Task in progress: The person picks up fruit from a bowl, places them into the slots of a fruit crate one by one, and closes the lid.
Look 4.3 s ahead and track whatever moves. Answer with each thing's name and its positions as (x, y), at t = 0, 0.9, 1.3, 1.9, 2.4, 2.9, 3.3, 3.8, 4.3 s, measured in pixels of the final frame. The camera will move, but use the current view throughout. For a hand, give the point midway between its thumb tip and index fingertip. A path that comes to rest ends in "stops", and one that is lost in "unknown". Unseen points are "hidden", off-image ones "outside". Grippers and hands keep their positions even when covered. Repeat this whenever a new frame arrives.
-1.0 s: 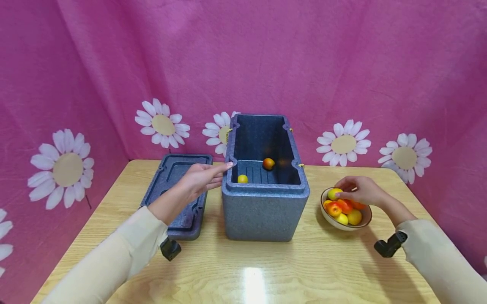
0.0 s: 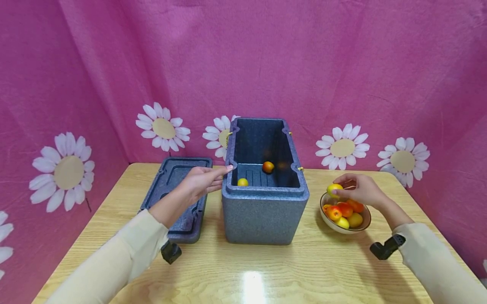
yellow lemon: (335, 191) (327, 179) (324, 175) (319, 170) (315, 161) (313, 153) (307, 143) (294, 132) (278, 125)
right hand: (332, 187) (324, 177) (322, 173) (316, 168) (313, 160) (311, 151) (305, 142) (293, 131) (277, 125)

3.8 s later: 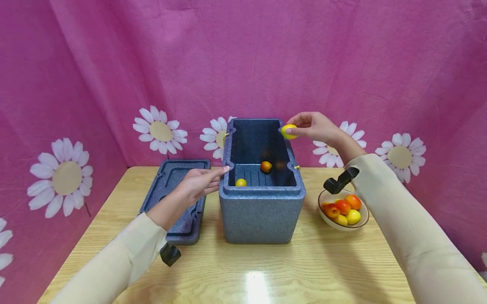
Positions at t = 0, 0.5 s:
yellow lemon: (289, 132) (274, 125)
right hand: (289, 130) (273, 125)

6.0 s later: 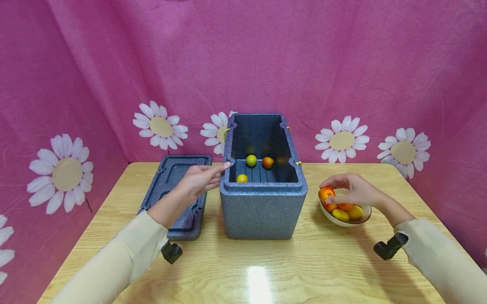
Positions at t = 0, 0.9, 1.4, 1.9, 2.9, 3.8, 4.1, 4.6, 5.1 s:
red-orange peach: (326, 194) (321, 182) (319, 176) (317, 169) (313, 156) (305, 145) (299, 139) (283, 123) (261, 121)
right hand: (324, 192) (320, 182) (317, 175) (315, 170) (310, 156) (303, 145) (298, 139) (282, 122) (262, 120)

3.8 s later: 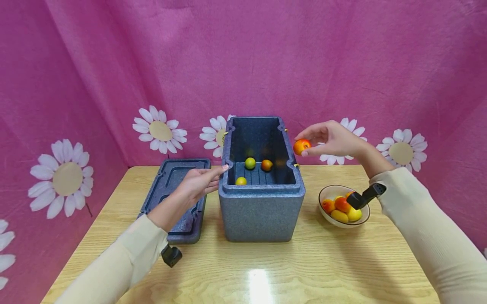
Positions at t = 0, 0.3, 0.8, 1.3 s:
red-orange peach: (302, 147) (296, 141) (280, 126) (259, 123)
right hand: (301, 147) (296, 141) (280, 125) (260, 122)

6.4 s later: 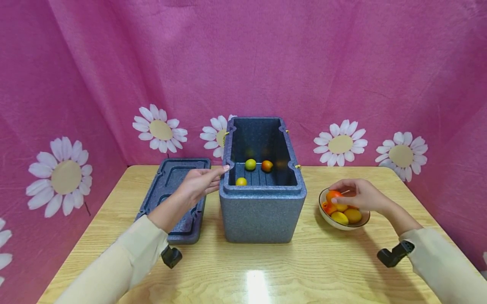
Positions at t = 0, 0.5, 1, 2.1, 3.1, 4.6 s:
red-orange peach: (334, 198) (329, 190) (325, 182) (314, 161) (303, 145) (267, 129)
right hand: (330, 194) (324, 188) (321, 180) (311, 160) (300, 144) (266, 129)

